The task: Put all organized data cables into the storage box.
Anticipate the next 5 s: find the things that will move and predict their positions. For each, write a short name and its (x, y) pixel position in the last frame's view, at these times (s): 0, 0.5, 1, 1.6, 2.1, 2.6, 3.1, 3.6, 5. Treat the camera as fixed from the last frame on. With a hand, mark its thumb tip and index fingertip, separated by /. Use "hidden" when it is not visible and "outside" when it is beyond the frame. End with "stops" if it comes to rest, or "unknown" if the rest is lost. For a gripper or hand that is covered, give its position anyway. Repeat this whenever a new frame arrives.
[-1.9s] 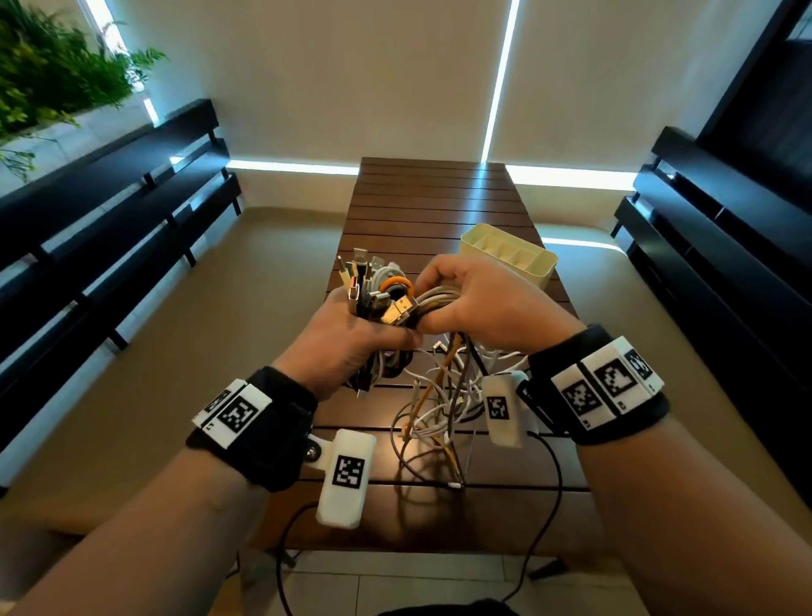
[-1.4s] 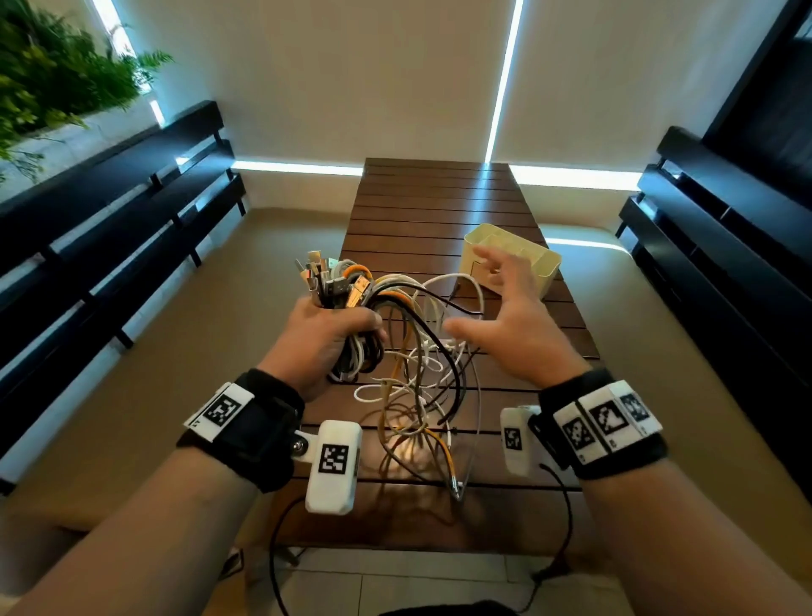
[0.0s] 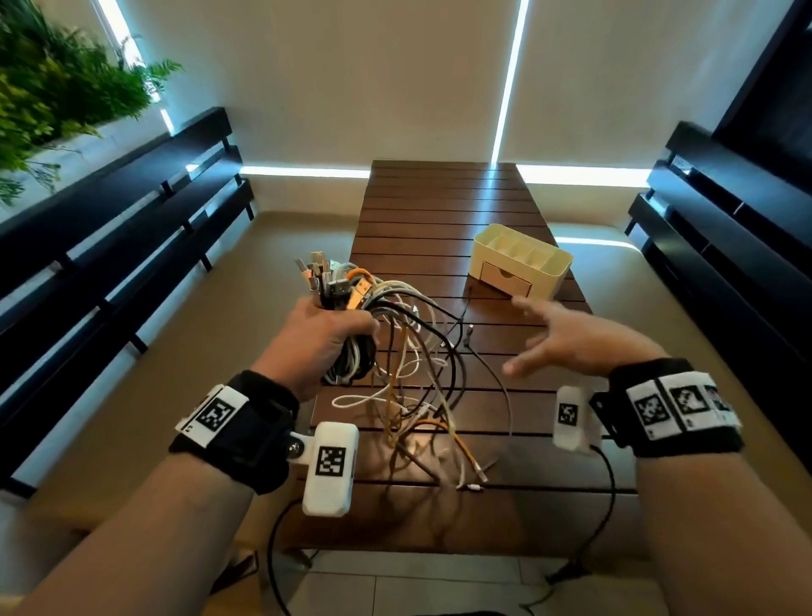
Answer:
bundle of black, white and orange data cables: (353, 318) (371, 312) (378, 327) (411, 319) (418, 318) (402, 305) (404, 303) (408, 290) (326, 273)
left hand: (379, 329)/(374, 330) (410, 335)/(406, 292) (401, 330)/(400, 313) (440, 324)/(447, 291) (447, 333)/(453, 305) (420, 301)/(428, 287) (424, 304)/(428, 275) (431, 292)/(444, 274) (347, 271)/(358, 266)
right hand: (494, 373)/(507, 296) (412, 373)/(409, 346) (441, 316)/(437, 321) (457, 285)/(430, 288) (438, 291)/(428, 269) (458, 286)/(437, 295) (445, 281)/(417, 293) (443, 264)/(432, 245) (439, 350)/(482, 262)

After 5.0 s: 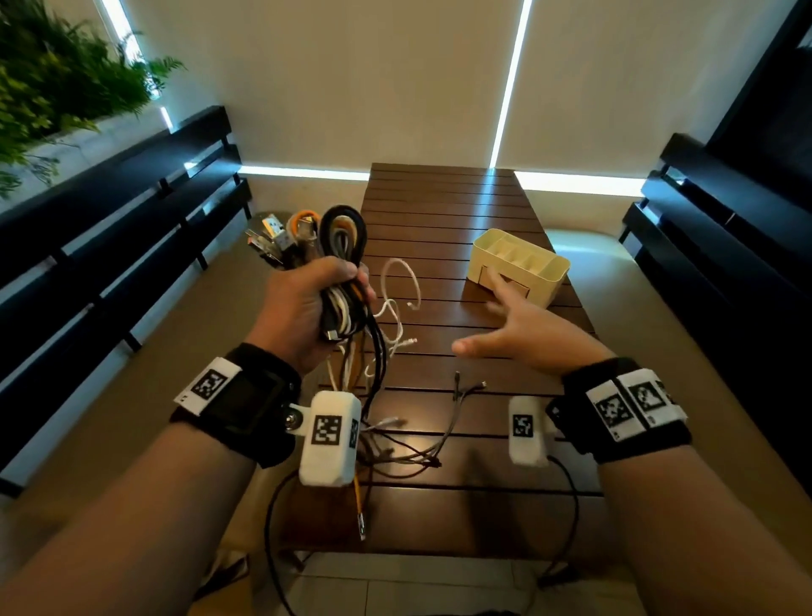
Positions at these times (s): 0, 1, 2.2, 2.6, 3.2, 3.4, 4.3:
bundle of black, white and orange data cables: (334, 273) (356, 290) (237, 350) (209, 375) (233, 347) (299, 327) (382, 204)
left hand: (354, 272)/(365, 267) (387, 293)/(390, 277) (253, 361)/(282, 348) (239, 378)/(240, 385) (260, 348)/(268, 349) (322, 331)/(328, 329) (409, 200)/(416, 204)
right hand: (444, 352)/(484, 266) (400, 372)/(410, 374) (354, 362)/(358, 372) (332, 437)/(347, 435) (326, 391)/(326, 384) (412, 356)/(404, 340) (470, 292)/(484, 283)

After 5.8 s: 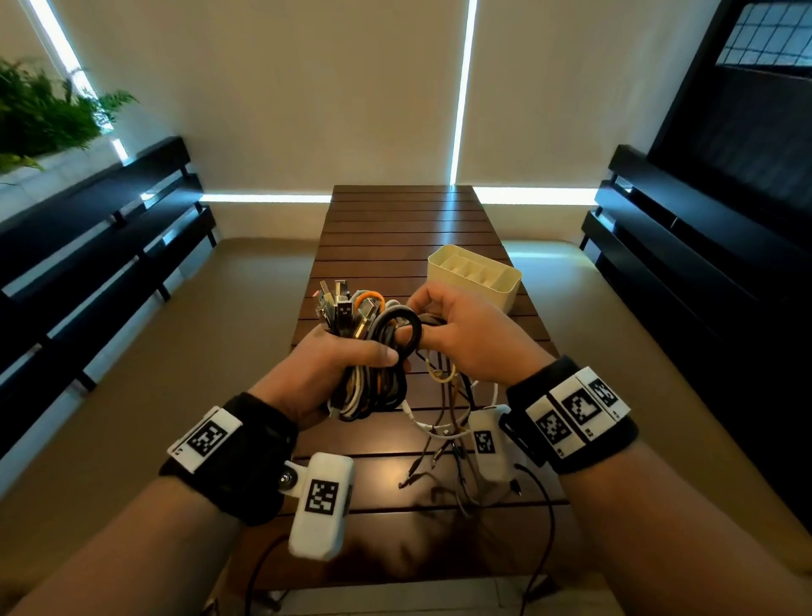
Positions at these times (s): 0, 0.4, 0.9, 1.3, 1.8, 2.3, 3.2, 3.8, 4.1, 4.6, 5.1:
bundle of black, white and orange data cables: (372, 351) (361, 346) (371, 359) (350, 358) (318, 342) (316, 344) (317, 330) (343, 357) (359, 351) (368, 353) (370, 351)
left hand: (392, 357)/(405, 337) (382, 341)/(391, 320) (396, 363)/(411, 334) (378, 357)/(380, 345) (342, 346)/(353, 343) (345, 345)/(346, 342) (343, 342)/(353, 335) (361, 358)/(373, 353) (378, 348)/(390, 319) (386, 355)/(398, 319) (391, 352)/(401, 318)
right hand: (395, 332)/(404, 317) (415, 332)/(410, 320) (392, 335)/(418, 328) (413, 327)/(416, 316) (444, 389)/(459, 390) (459, 361)/(496, 395) (386, 391)/(384, 376) (400, 320)/(380, 311) (387, 295)/(372, 287) (410, 287)/(385, 266) (407, 283)/(401, 251)

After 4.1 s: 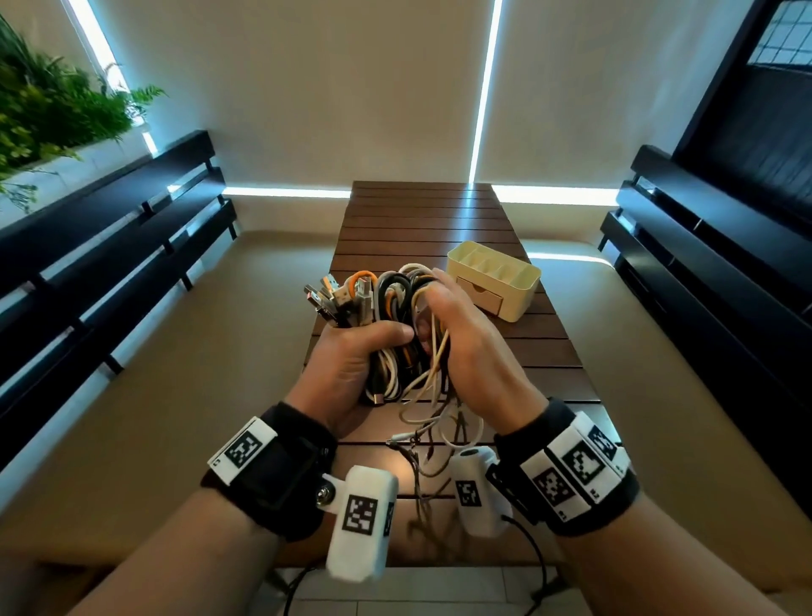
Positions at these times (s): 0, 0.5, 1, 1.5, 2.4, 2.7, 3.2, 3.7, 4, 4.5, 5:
bundle of black, white and orange data cables: (391, 335) (400, 338) (402, 337) (396, 333) (377, 315) (380, 318) (371, 314) (377, 330) (388, 345) (362, 316) (345, 324)
left hand: (411, 333)/(420, 307) (418, 340)/(428, 307) (423, 338)/(432, 306) (412, 330)/(416, 301) (408, 315)/(381, 261) (414, 318)/(419, 305) (392, 303)/(396, 290) (400, 332)/(410, 303) (418, 359)/(426, 307) (386, 309)/(388, 292) (376, 318)/(373, 300)
right hand: (423, 281)/(404, 275) (443, 275)/(418, 255) (440, 271)/(433, 242) (435, 281)/(441, 278) (401, 294)/(393, 288) (404, 306)/(427, 314) (407, 311)/(406, 309) (403, 330)/(416, 312) (422, 342)/(453, 317) (379, 395)/(393, 346) (419, 366)/(430, 318)

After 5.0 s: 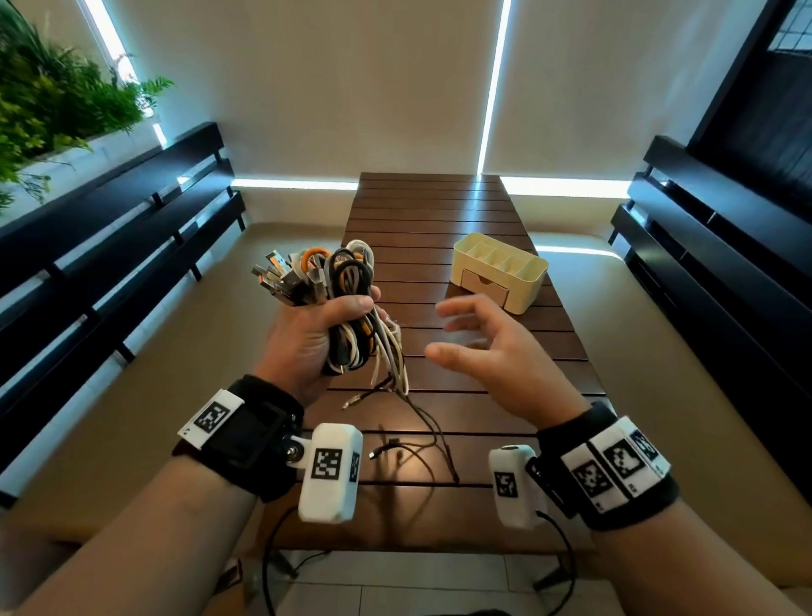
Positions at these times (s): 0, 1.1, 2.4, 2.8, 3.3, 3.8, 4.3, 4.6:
bundle of black, white and orange data cables: (348, 310) (324, 273) (376, 328) (390, 327) (395, 340) (388, 354) (375, 359) (359, 347)
left hand: (378, 304)/(376, 287) (345, 269)/(361, 258) (398, 321)/(410, 315) (407, 319)/(425, 304) (417, 329)/(435, 309) (407, 345)/(423, 337) (392, 353)/(415, 346) (376, 344)/(398, 322)
right hand: (420, 352)/(432, 305) (441, 363)/(429, 350) (435, 329)/(475, 237) (432, 315)/(465, 235) (423, 282)/(401, 279) (412, 309)/(409, 298) (402, 312)/(408, 305) (455, 293)/(465, 308)

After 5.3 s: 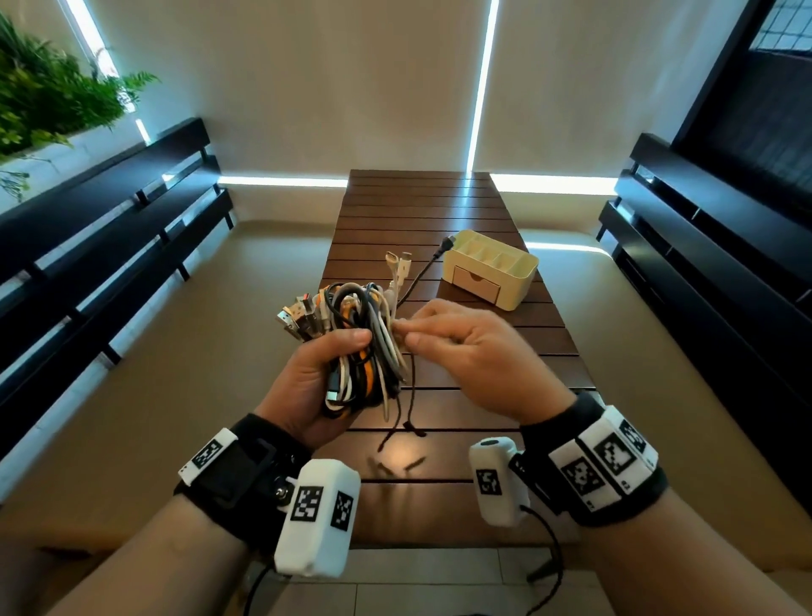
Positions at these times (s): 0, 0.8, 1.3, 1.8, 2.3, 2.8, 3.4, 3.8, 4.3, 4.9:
bundle of black, white and orange data cables: (359, 345) (369, 333) (379, 337) (373, 336) (372, 335) (374, 333) (343, 304) (356, 339) (364, 347) (352, 338)
left hand: (374, 337)/(397, 317) (384, 341)/(408, 305) (395, 334)/(408, 297) (407, 325)/(412, 298) (399, 321)/(413, 299) (396, 327)/(408, 300) (360, 302)/(383, 278) (373, 340)/(395, 313) (381, 344)/(394, 315) (378, 334)/(398, 306)
right hand: (407, 334)/(387, 325) (416, 341)/(415, 336) (437, 277)/(403, 288) (417, 270)/(385, 274) (397, 275)/(373, 277) (396, 297)/(389, 277) (432, 345)/(422, 400) (435, 333)/(452, 318) (408, 298)/(373, 320) (377, 301)/(364, 290)

